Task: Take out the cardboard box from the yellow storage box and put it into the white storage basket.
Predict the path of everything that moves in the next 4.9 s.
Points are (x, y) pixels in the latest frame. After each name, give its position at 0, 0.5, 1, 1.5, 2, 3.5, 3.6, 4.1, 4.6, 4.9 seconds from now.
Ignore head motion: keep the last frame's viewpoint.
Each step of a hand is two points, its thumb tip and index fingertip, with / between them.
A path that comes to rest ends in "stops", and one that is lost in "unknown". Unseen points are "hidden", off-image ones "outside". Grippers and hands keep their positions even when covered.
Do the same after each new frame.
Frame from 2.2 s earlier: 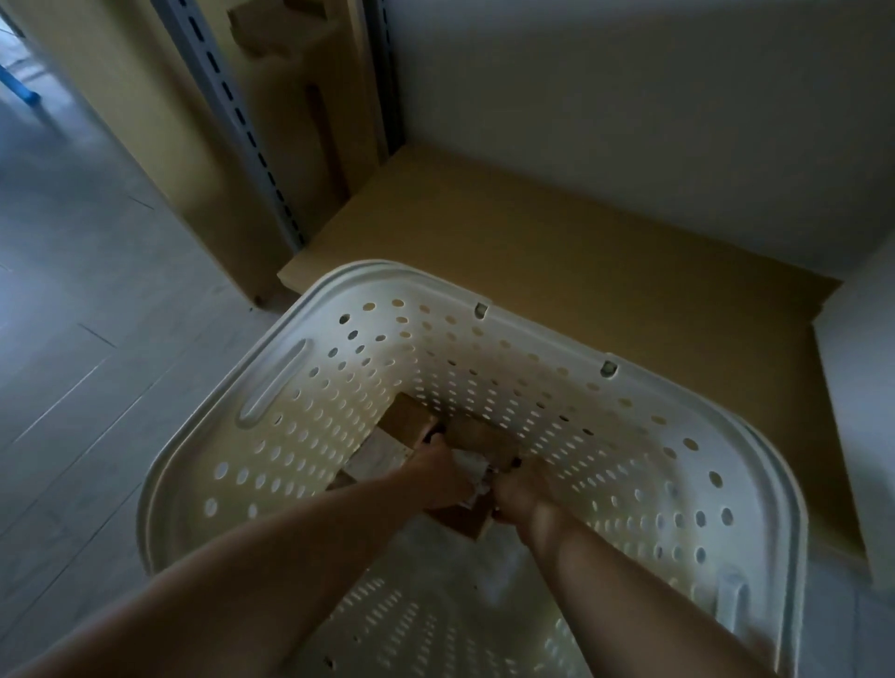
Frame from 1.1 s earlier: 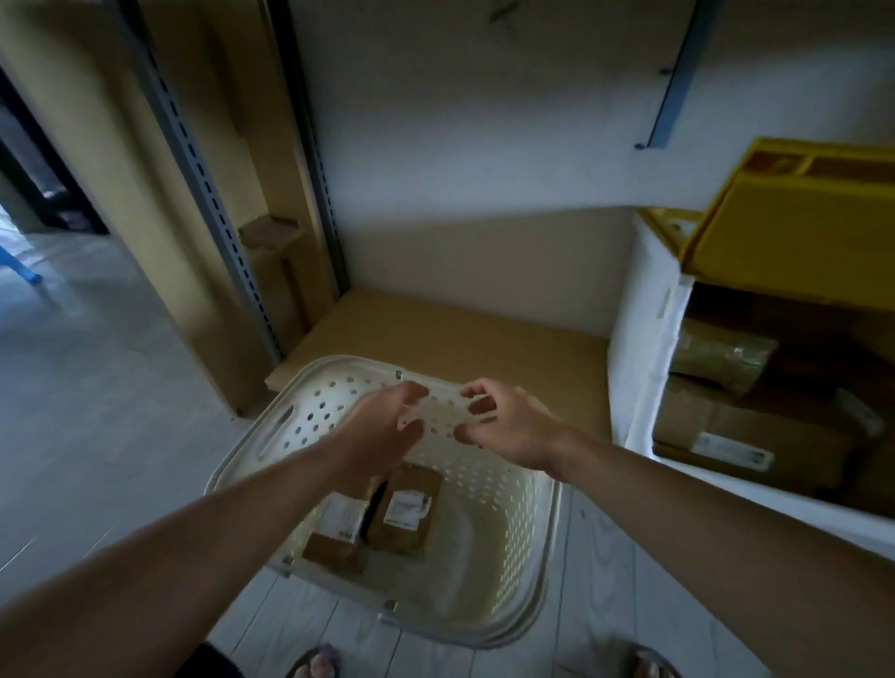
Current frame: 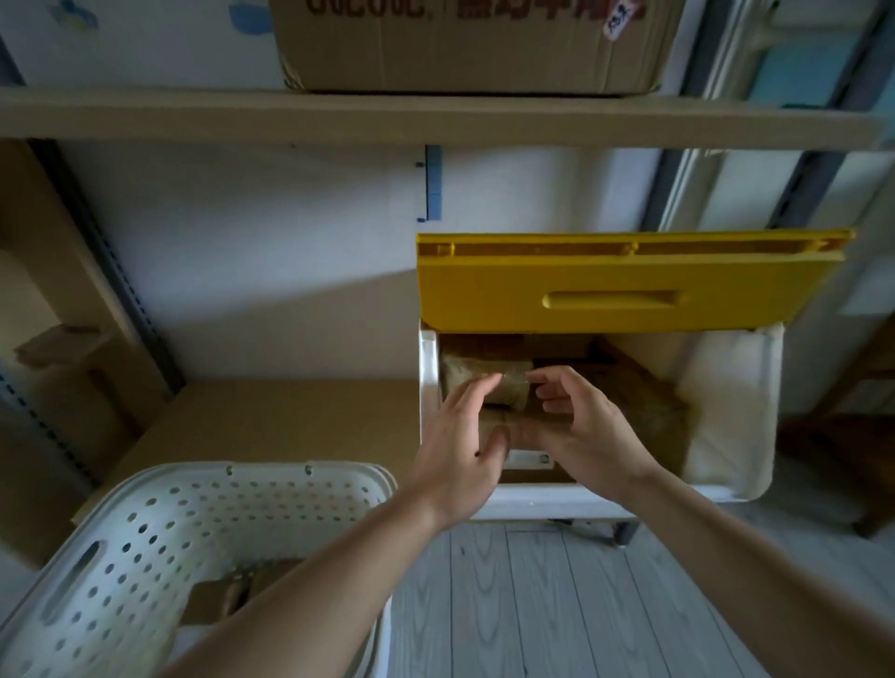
square tape-wrapped cardboard box: (485, 380) (485, 380) (516, 374) (552, 386) (472, 414) (237, 392) (243, 390) (253, 379) (257, 377) (248, 375)
left hand: (502, 420)/(499, 365) (505, 384)/(453, 343) (512, 370)/(463, 342) (526, 377)/(505, 380) (438, 416)/(421, 376) (244, 383)/(189, 354) (238, 389)/(203, 355) (212, 371)/(241, 351) (234, 375)/(215, 350) (202, 373)/(210, 346)
right hand: (509, 421)/(523, 377) (527, 391)/(547, 361) (559, 347)/(570, 356) (587, 381)/(597, 377) (513, 413)/(528, 381) (294, 380)/(285, 357) (301, 372)/(289, 357) (254, 360)/(286, 360) (276, 370)/(307, 343) (284, 361)/(297, 345)

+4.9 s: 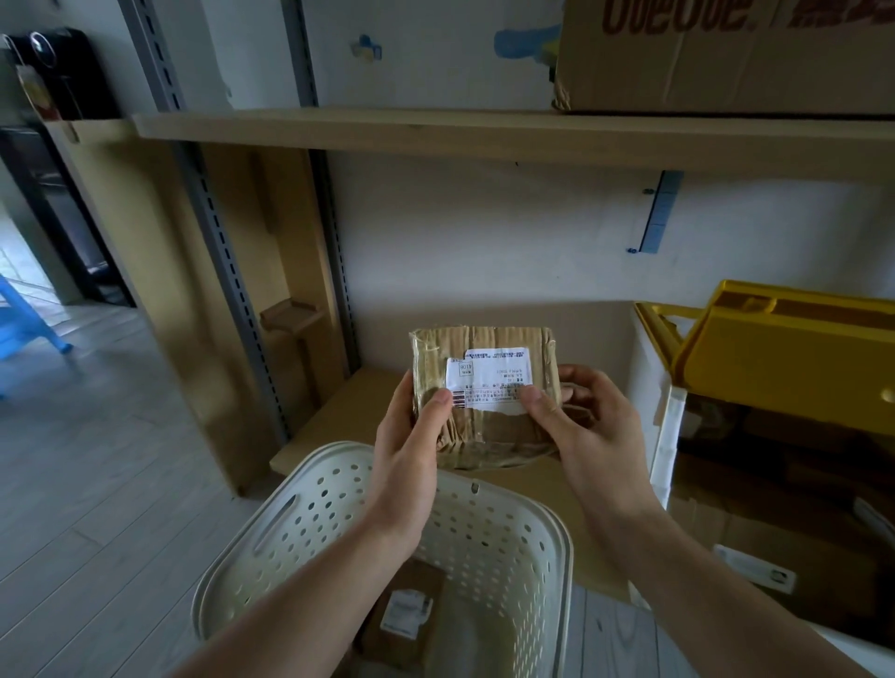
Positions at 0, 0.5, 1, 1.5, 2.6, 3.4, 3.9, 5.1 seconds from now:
square tape-wrapped cardboard box: (485, 394) (489, 385) (497, 377) (506, 386) (506, 375) (510, 383) (500, 381) (437, 441)
left hand: (456, 386)/(455, 357) (454, 389)/(412, 340) (471, 383)/(436, 385) (501, 424)/(476, 365) (451, 375)/(460, 334) (456, 378)/(453, 337) (435, 375)/(441, 334) (394, 415)/(418, 402)
right hand: (526, 390)/(538, 374) (502, 427)/(528, 368) (533, 398)/(556, 383) (546, 375)/(582, 356) (559, 400)/(578, 326) (560, 383)/(581, 340) (556, 378)/(577, 338) (470, 438)/(501, 413)

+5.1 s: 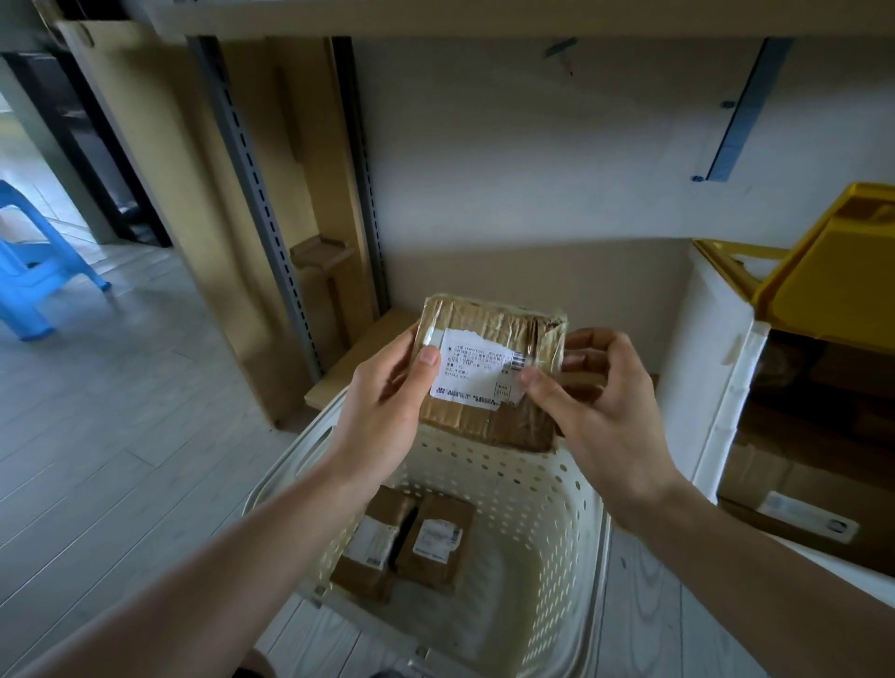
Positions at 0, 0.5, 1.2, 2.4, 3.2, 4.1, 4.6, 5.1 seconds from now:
square tape-wrapped cardboard box: (488, 370) (461, 424) (434, 541) (408, 607) (406, 605) (492, 556) (495, 566) (497, 581)
left hand: (444, 340)/(468, 328) (423, 397)/(439, 408) (409, 509)/(402, 516) (379, 572)/(376, 574) (381, 576)/(380, 575) (476, 581)/(479, 582) (488, 594)/(497, 601) (480, 597)/(493, 617)
right hand: (523, 369)/(557, 344) (487, 423)/(520, 397) (456, 534)/(475, 530) (443, 609)/(438, 602) (433, 606)/(434, 598) (508, 534)/(502, 525) unknown

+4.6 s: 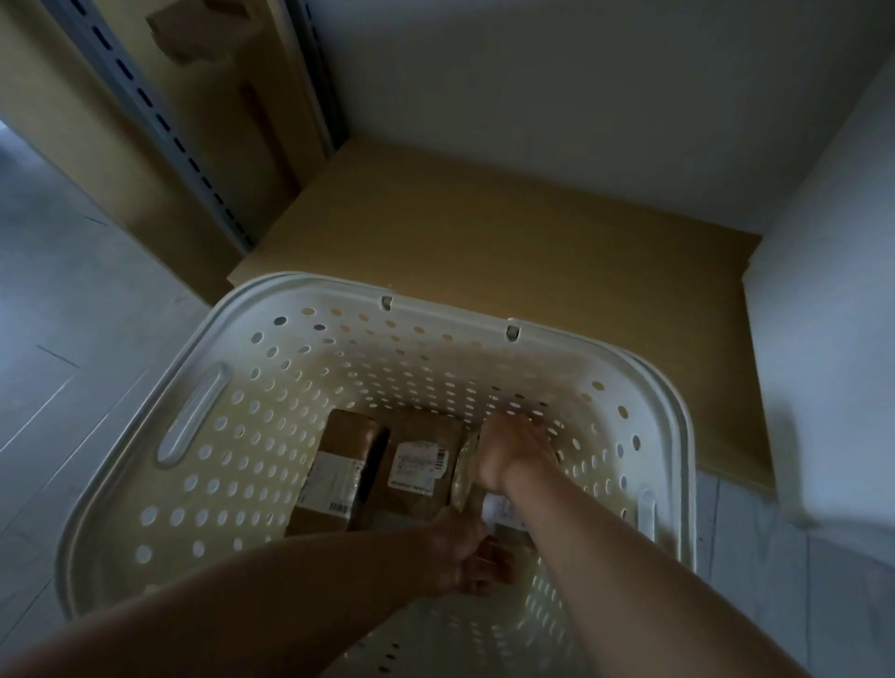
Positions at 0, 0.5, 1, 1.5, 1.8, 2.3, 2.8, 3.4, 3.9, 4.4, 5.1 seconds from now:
left hand: (486, 529)/(498, 541) (477, 521)/(492, 541) (477, 513)/(458, 529) (508, 478)/(540, 404) outside unknown

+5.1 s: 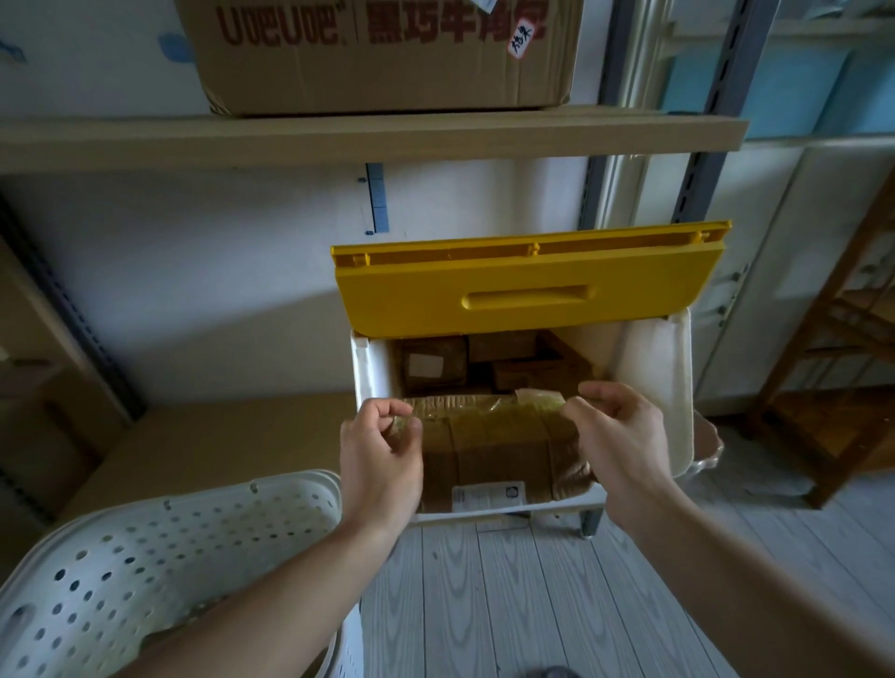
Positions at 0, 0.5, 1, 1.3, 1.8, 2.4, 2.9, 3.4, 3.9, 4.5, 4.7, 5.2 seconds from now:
long crumpled cardboard box with shipping label: (489, 450) (497, 459) (480, 406) (391, 426) (196, 434) (107, 412) (120, 466) (111, 427) (119, 427) (141, 417) (149, 418) (173, 426)
left hand: (419, 416)/(416, 411) (419, 431)/(422, 419) (403, 401)/(375, 371) (298, 386)/(316, 376) (45, 398)/(96, 396) (15, 420)/outside (5, 418)/(42, 398) (61, 397)/(1, 367) (94, 412)/(79, 368) (76, 402)/(70, 368) (104, 399)/(89, 372) (96, 417)/(115, 373)
right hand: (565, 401)/(576, 381) (549, 403)/(581, 402) (553, 379)/(538, 368) (457, 392)/(464, 349) (263, 391)/(277, 365) (168, 381)/(173, 381) (118, 462)/(135, 458) (171, 392)/(146, 403) (119, 395)/(120, 393) (134, 415)/(193, 378) (157, 410)/(196, 371) (171, 398)/(168, 392)

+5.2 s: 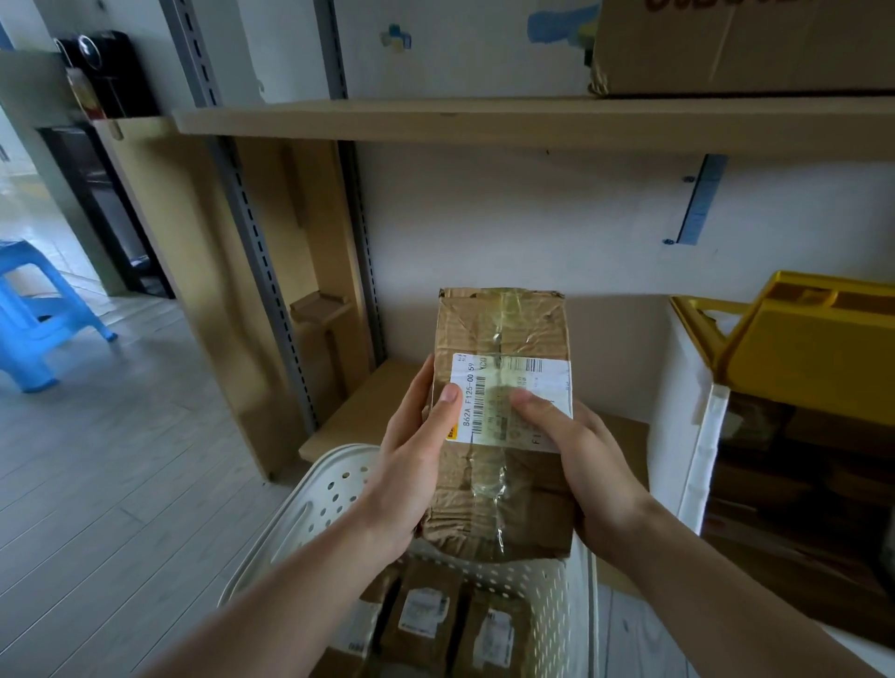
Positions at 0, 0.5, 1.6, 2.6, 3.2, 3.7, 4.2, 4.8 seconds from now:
long crumpled cardboard box with shipping label: (501, 422) (525, 406) (508, 388) (473, 385) (464, 412) (448, 507) (443, 582) (444, 660)
left hand: (459, 397)/(466, 352) (459, 396)/(454, 373) (438, 373)/(398, 350) (381, 372)/(364, 353) (365, 383)/(363, 377) (375, 450)/(372, 454) (389, 515)/(392, 523) (387, 645)/(409, 590)
right hand: (514, 396)/(500, 384) (557, 368)/(551, 364) (585, 392)/(603, 319) (555, 373)/(570, 321) (571, 387)/(560, 354) (502, 515)/(516, 478) (487, 596)/(498, 543) (508, 670)/(498, 625)

